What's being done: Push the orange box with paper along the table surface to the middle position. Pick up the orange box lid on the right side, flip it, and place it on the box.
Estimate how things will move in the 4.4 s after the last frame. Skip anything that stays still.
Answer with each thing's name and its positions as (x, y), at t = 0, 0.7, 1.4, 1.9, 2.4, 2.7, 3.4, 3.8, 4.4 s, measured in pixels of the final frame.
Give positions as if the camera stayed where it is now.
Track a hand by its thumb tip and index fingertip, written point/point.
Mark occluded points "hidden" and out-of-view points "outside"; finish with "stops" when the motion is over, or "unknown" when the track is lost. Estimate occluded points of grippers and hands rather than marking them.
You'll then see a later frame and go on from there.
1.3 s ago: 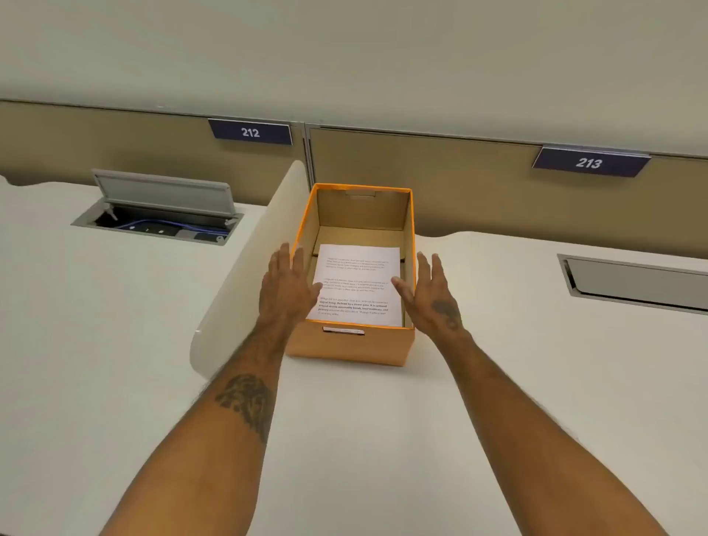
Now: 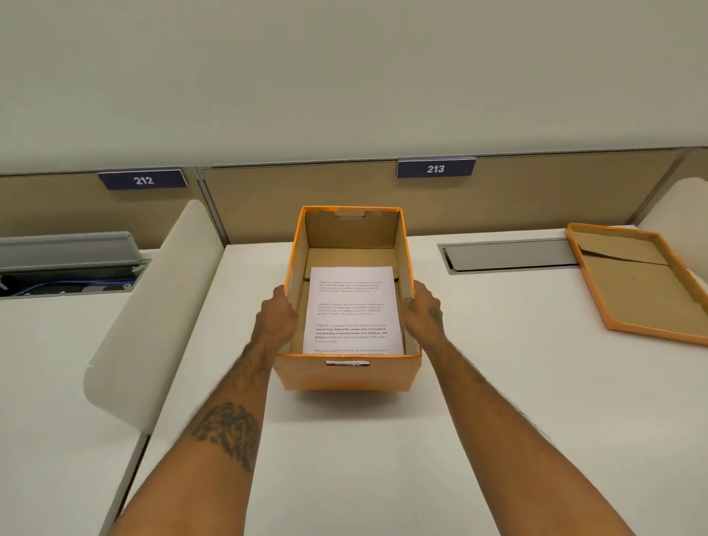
orange box with paper inside: (350, 301) (474, 355) (468, 357) (459, 354) stops
left hand: (288, 306)/(284, 294) (427, 368)/(412, 351) (428, 367)/(411, 353) (471, 341)/(446, 299) (553, 315)/(534, 272) (615, 297)/(590, 261) (637, 301)/(611, 277) (613, 305)/(598, 296) (594, 290)/(597, 294)
right hand: (410, 295)/(406, 290) (559, 349)/(551, 335) (552, 355)/(547, 339) (559, 336)/(576, 307) (628, 326)/(642, 300) (677, 313)/(685, 291) (695, 303)/(701, 292) (685, 313)/(692, 309) outside

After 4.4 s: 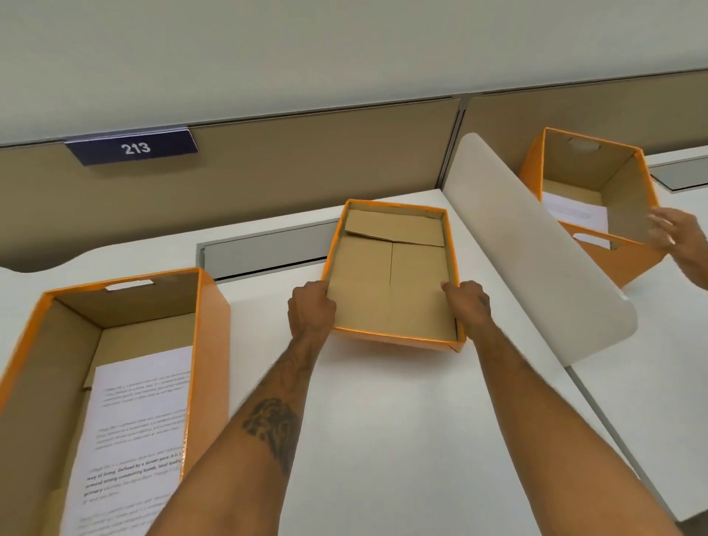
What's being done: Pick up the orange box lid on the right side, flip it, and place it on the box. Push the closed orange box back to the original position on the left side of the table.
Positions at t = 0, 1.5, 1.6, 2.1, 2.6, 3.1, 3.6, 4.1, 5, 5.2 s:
orange box with paper inside: (116, 403) (116, 403) (116, 403) (116, 403) (116, 403) (116, 403) (116, 403) outside outside outside
orange box lid: (393, 273) outside outside (44, 365) (88, 413) (94, 421) (98, 421) (80, 429) outside outside
left hand: (313, 304)/(324, 305) outside outside outside outside outside outside outside outside outside
right hand: (447, 284)/(456, 293) outside outside/(16, 256) (92, 366)/(143, 332) (134, 405)/(163, 379) (141, 410)/(167, 385) (150, 411)/(170, 388) (132, 425)/(197, 382) outside outside

